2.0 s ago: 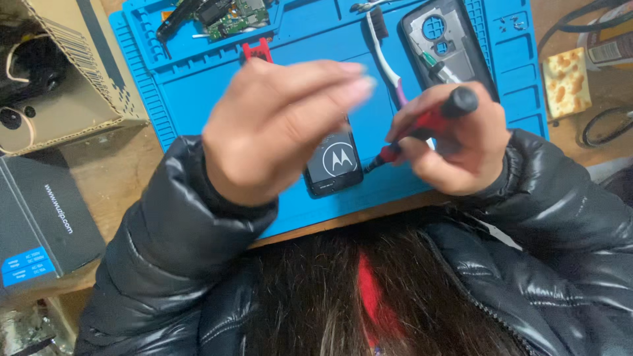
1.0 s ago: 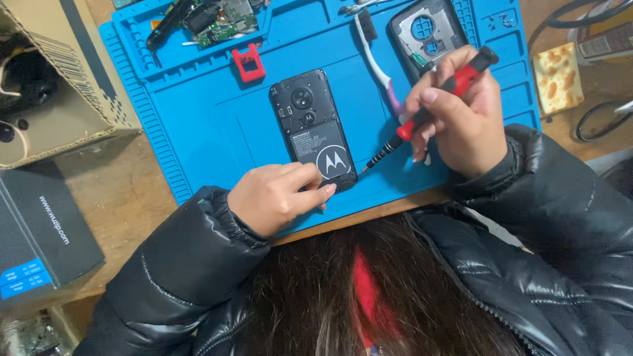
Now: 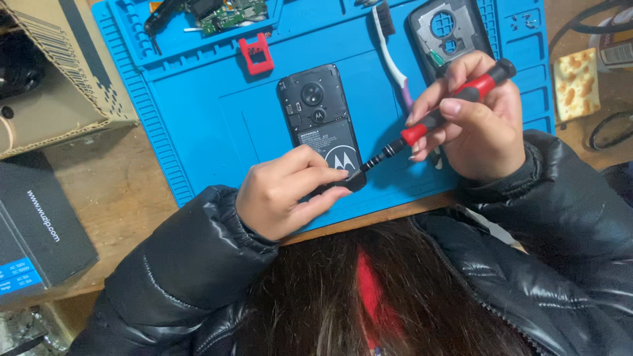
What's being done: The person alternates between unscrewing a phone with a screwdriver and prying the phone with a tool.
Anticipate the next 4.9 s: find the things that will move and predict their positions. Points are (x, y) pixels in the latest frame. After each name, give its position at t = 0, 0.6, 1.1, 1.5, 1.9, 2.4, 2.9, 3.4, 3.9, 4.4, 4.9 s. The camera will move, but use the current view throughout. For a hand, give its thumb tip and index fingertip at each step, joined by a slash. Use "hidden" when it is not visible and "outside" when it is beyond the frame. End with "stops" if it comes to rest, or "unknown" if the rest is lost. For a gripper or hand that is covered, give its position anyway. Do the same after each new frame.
red and black precision screwdriver: (432, 122) (430, 125) (443, 141) (441, 142) (442, 143) (441, 141) (438, 139) (439, 138) (449, 159) (452, 156) (448, 186)
left hand: (346, 195)/(346, 174) (340, 185)/(342, 175) (337, 183)/(334, 178) (338, 183)/(335, 179) (339, 183)/(334, 179) (339, 182)/(334, 180) (338, 184)/(335, 179) (336, 201)/(332, 190) (338, 197)/(330, 190) (359, 229)/(329, 186) (345, 202)/(332, 190)
right hand: (443, 102)/(454, 88) (444, 108)/(456, 91) (465, 130)/(483, 109) (457, 131)/(477, 108) (459, 134)/(481, 110) (458, 132)/(480, 109) (454, 127)/(473, 105) (462, 128)/(474, 100) (442, 175)/(478, 127) (450, 169)/(488, 118) (441, 206)/(456, 169)

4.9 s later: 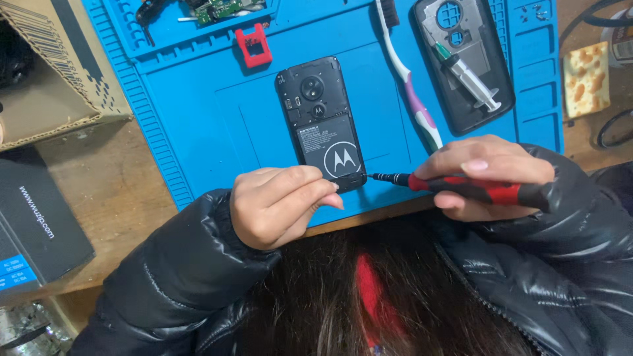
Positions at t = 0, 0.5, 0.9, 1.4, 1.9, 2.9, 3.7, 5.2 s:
left hand: (345, 201)/(331, 188) (347, 201)/(332, 190) (337, 195)/(330, 184) (445, 235)/(432, 207) (434, 240)/(415, 225) (463, 242)/(434, 231) (455, 269)/(434, 251) (474, 305)/(449, 258)
right hand: (444, 205)/(462, 169) (438, 199)/(453, 165) (406, 192)/(425, 165) (367, 240)/(391, 174) (400, 236)/(357, 141) (385, 211)/(416, 182) (394, 213)/(411, 182) (390, 200)/(405, 188)

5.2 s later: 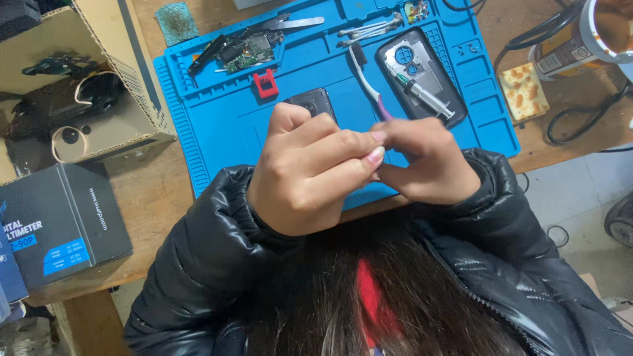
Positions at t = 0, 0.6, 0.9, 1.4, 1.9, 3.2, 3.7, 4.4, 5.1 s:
red and black precision screwdriver: hidden hidden hidden (375, 166) (444, 118) (369, 138) (369, 129) (369, 120) (369, 120)
small red magnetizer block: (265, 84) (265, 84) (265, 84) (265, 84) (265, 84) (266, 85) (267, 85) (341, 145) (319, 125)
left hand: (393, 183)/(375, 157) (376, 160)/(374, 163) (384, 168)/(381, 163) (374, 159)/(398, 139) (328, 199)/(313, 117) (274, 105)/(260, 68) (272, 99)/(259, 75) (348, 163)/(340, 133) (326, 140)/(318, 115)
right hand: (361, 166)/(369, 154) (357, 163)/(382, 151) (367, 165)/(366, 165) (358, 170)/(375, 136) (447, 127)/(473, 95) (384, 144)/(377, 159) (382, 140)/(366, 149) (355, 137)/(349, 134) (372, 131)/(375, 134)

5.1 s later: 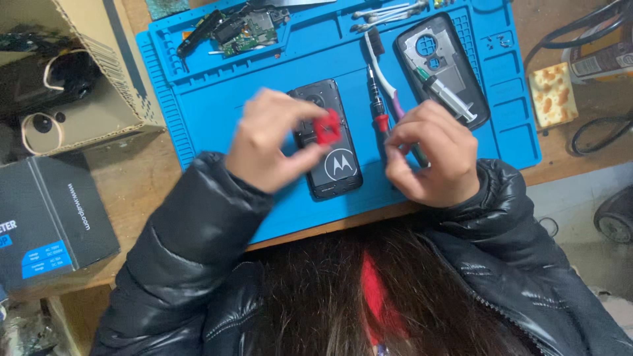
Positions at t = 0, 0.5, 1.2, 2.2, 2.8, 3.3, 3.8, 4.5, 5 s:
red and black precision screwdriver: (382, 123) (382, 123) (382, 123) (379, 130) (442, 173) (438, 173) (435, 177) (426, 180) (445, 184)
small red magnetizer block: (326, 128) (297, 110) (264, 90) stops
left hand: (332, 143)/(325, 115) (318, 134)/(302, 97) (358, 170)/(356, 167) (305, 138)/(303, 141) (325, 151)/(315, 151) (322, 149)/(315, 148) (319, 149)/(313, 145) (334, 155)/(324, 154) (304, 149)/(297, 131)
right hand: (388, 140)/(391, 144) (379, 152)/(380, 153) (360, 157)/(358, 163) (401, 157)/(374, 168) (503, 205)/(516, 170) (496, 205)/(509, 172) (471, 209)/(507, 183) (432, 201)/(465, 180) (458, 206)/(474, 174)

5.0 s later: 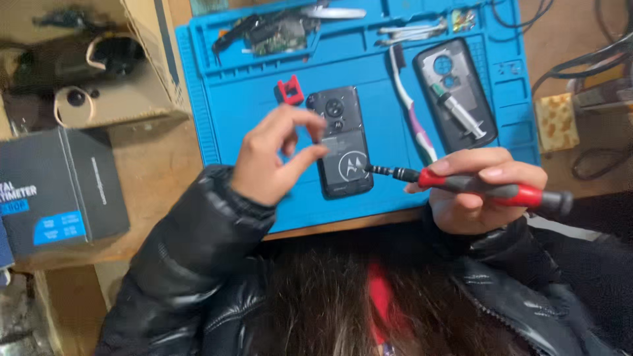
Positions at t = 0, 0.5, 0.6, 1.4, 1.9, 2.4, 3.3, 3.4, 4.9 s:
red and black precision screwdriver: (460, 185) (408, 198) (403, 196) (363, 188) (359, 188) (360, 191) (369, 166) (369, 166) (366, 179)
left hand: (325, 146)/(322, 128) (330, 233)/(331, 197) (328, 223)/(331, 195) (317, 216)/(329, 191) (318, 219)/(328, 192) (317, 218)/(328, 193) (301, 211)/(328, 191) (302, 212)/(327, 191) (314, 215)/(327, 191)
right hand: (473, 203)/(489, 176) (410, 210)/(421, 186) (401, 211)/(409, 186) (356, 206)/(357, 177) (350, 204)/(349, 172) (352, 208)/(348, 175) (361, 169)/(376, 144) (360, 168)/(377, 145) (357, 190)/(358, 160)

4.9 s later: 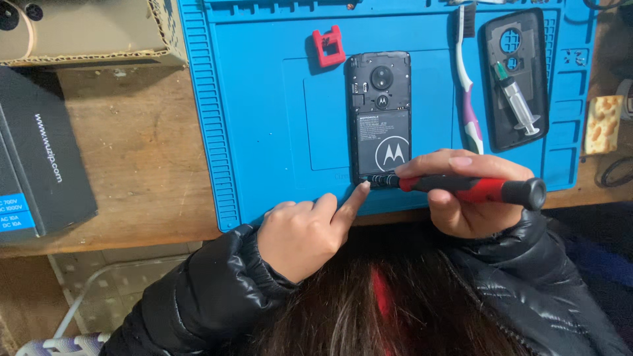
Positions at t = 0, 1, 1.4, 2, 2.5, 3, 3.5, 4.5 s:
red and black precision screwdriver: (450, 186) (420, 199) (432, 195) (481, 155) (461, 143) (466, 155) (474, 166) (478, 175)
left hand: (343, 208)/(368, 184) (344, 215)/(366, 186) (342, 213)/(368, 186) (347, 220)/(353, 201) (360, 205)/(357, 185) (347, 203)/(349, 190) (346, 203)/(346, 189) (352, 198)/(351, 191)
right hand: (438, 199)/(452, 164) (382, 218)/(419, 185) (394, 210)/(428, 178) (496, 150)/(508, 122) (486, 125)/(487, 114) (499, 145)/(494, 131) (511, 166)/(507, 141) (511, 174)/(511, 152)

